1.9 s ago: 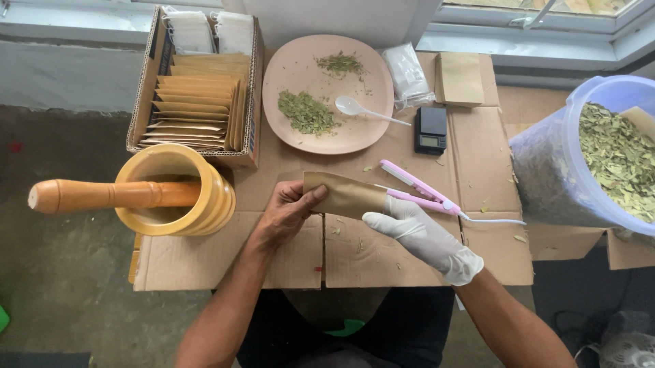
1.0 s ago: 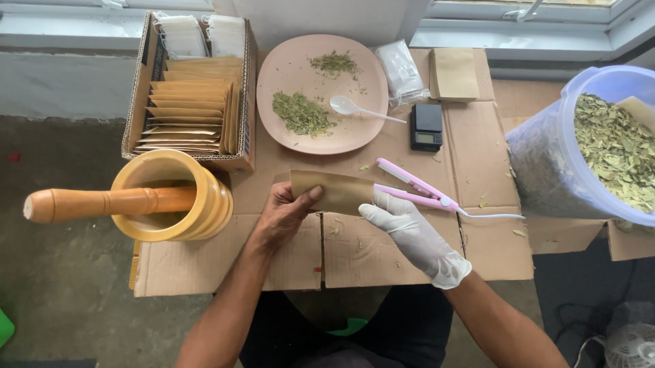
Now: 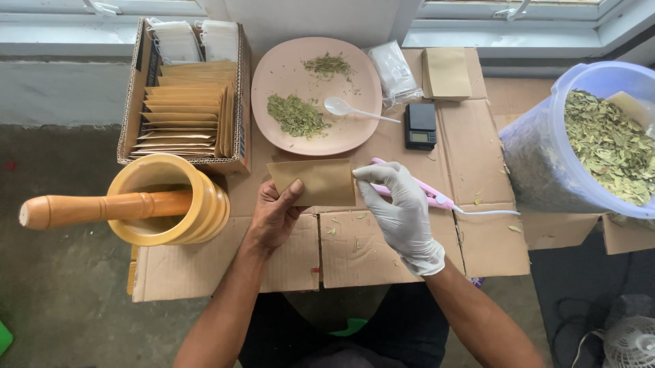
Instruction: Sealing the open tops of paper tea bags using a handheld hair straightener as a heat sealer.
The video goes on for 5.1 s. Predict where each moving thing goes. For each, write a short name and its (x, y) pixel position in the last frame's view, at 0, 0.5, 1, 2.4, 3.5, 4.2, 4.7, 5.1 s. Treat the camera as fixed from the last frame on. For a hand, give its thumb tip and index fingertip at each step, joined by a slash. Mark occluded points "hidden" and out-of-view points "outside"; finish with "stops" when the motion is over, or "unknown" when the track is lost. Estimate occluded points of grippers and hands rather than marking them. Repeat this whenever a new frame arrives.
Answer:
brown kraft paper pouch: (312, 183) (306, 180) (302, 176) (332, 222) (338, 210) (336, 216) (340, 223) (333, 219)
left hand: (300, 183)/(303, 178) (295, 182)/(298, 176) (288, 177)/(292, 170) (337, 209)/(339, 199) (328, 197)/(331, 192) (338, 193)/(339, 189) (347, 197)/(351, 194) (337, 194)/(336, 189)
right hand: (355, 184)/(355, 175) (349, 202)/(339, 186) (358, 186)/(356, 165) (352, 212)/(358, 212) (344, 208)/(349, 187) (349, 197)/(351, 196) stops

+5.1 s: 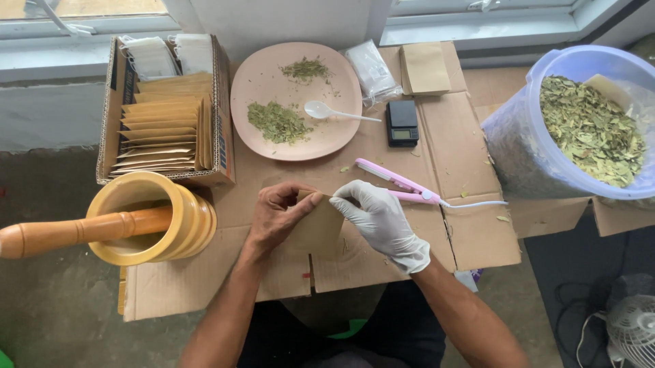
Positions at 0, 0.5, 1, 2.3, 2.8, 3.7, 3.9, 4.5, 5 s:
brown kraft paper pouch: (318, 225) (319, 221) (326, 208) (334, 209) (334, 215) (334, 210) (335, 211) (334, 213) (329, 207)
left hand: (321, 199)/(320, 195) (319, 188)/(320, 191) (328, 203)/(327, 199) (316, 197)/(331, 192) (321, 200)/(335, 192) (317, 199)/(326, 194) (318, 201)/(327, 196) (322, 189)/(323, 187) (315, 180)/(316, 178)
right hand: (333, 202)/(335, 200) (334, 200)/(335, 200) (346, 191)/(347, 190) (354, 206)/(345, 181) (350, 218)/(343, 203) (346, 204)/(348, 177) (346, 205)/(349, 187) (345, 193)/(350, 192) (332, 206)/(340, 200)

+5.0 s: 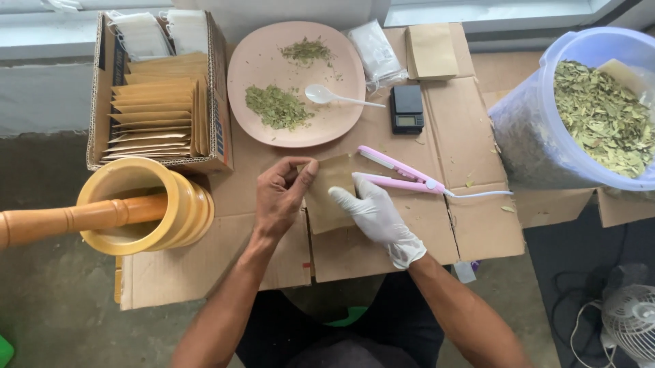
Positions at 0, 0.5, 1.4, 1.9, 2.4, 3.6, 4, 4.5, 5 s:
brown kraft paper pouch: (330, 193) (329, 191) (340, 200) (342, 213) (336, 210) (337, 218) (337, 215) (333, 218) (329, 208)
left hand: (316, 165)/(317, 163) (312, 162)/(312, 158) (344, 182)/(342, 167) (337, 181)/(334, 177) (330, 175)/(329, 175) (334, 185)/(334, 178) (326, 181)/(326, 179) (332, 182)/(330, 183) (327, 181)/(323, 183)
right hand: (333, 193)/(340, 186) (322, 212)/(326, 203) (349, 182)/(356, 187) (351, 181)/(353, 175) (351, 175)/(349, 170) (354, 184)/(355, 179) (356, 184)/(357, 179) (351, 188)/(351, 191) (367, 176)/(370, 166)

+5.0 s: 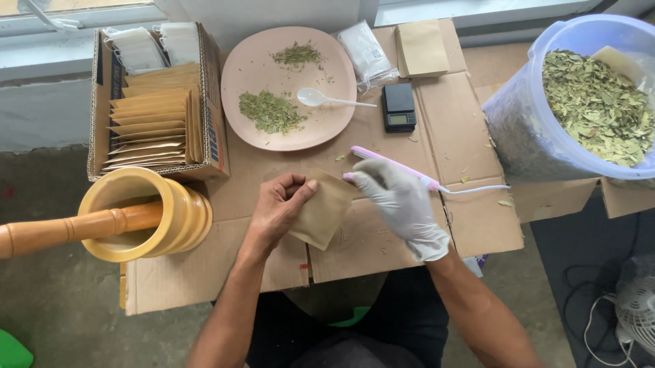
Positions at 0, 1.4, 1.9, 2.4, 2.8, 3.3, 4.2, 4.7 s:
brown kraft paper pouch: (320, 210) (334, 207) (335, 202) (338, 202) stops
pink hair straightener: (396, 170) (375, 185) (374, 183) stops
left hand: (317, 183)/(314, 185) (326, 189)/(299, 145) (330, 188)/(304, 143) (336, 194)/(319, 153) (341, 200)/(341, 197) stops
right hand: (355, 176)/(358, 166) (365, 196)/(369, 180) (367, 190)/(369, 182) (367, 189)/(367, 179) (368, 186)/(369, 175) stops

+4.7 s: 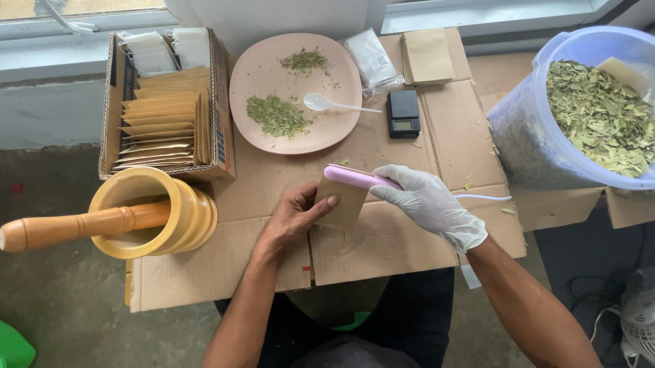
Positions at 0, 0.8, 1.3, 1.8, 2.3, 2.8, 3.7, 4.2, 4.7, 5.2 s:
brown kraft paper pouch: (341, 200) (339, 199) (340, 200) (340, 199) (339, 198) (340, 198) (340, 194) (322, 181) (323, 171) (325, 173)
pink hair straightener: (377, 182) (378, 178) (379, 179) (379, 180) (378, 179) (380, 179) (388, 174) (397, 178) stops
left hand: (343, 200)/(341, 200) (341, 192)/(342, 195) (340, 195)/(342, 194) (342, 192)/(342, 198) (341, 189)/(342, 202) (335, 190)/(337, 205) (331, 189)/(335, 205) (314, 174)/(323, 187) (311, 170)/(313, 196) (317, 176)/(321, 187)
right hand: (371, 188)/(370, 175) (370, 183)/(369, 174) (370, 184)/(370, 174) (371, 185)/(370, 176) (371, 183)/(369, 175) (371, 183)/(370, 175) (381, 181)/(381, 167) (395, 196)/(398, 165) (359, 202)/(357, 170) (345, 190)/(348, 177)

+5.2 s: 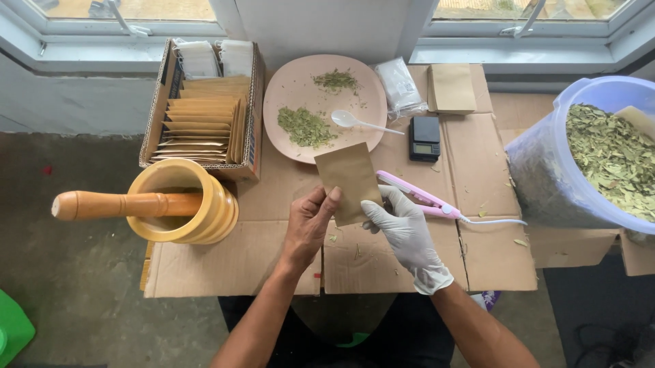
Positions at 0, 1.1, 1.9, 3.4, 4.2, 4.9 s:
brown kraft paper pouch: (349, 184) (260, 130) (170, 36) (210, 75) (207, 83) (207, 89)
left hand: (344, 184)/(346, 195) (255, 121)/(275, 116) (165, 43)/(162, 53) (205, 79)/(201, 89) (174, 88)/(171, 99) (202, 77)/(190, 98)
right hand: (365, 203)/(368, 192) (319, 215)/(324, 177) (413, 227)/(415, 197) (444, 231)/(440, 210) stops

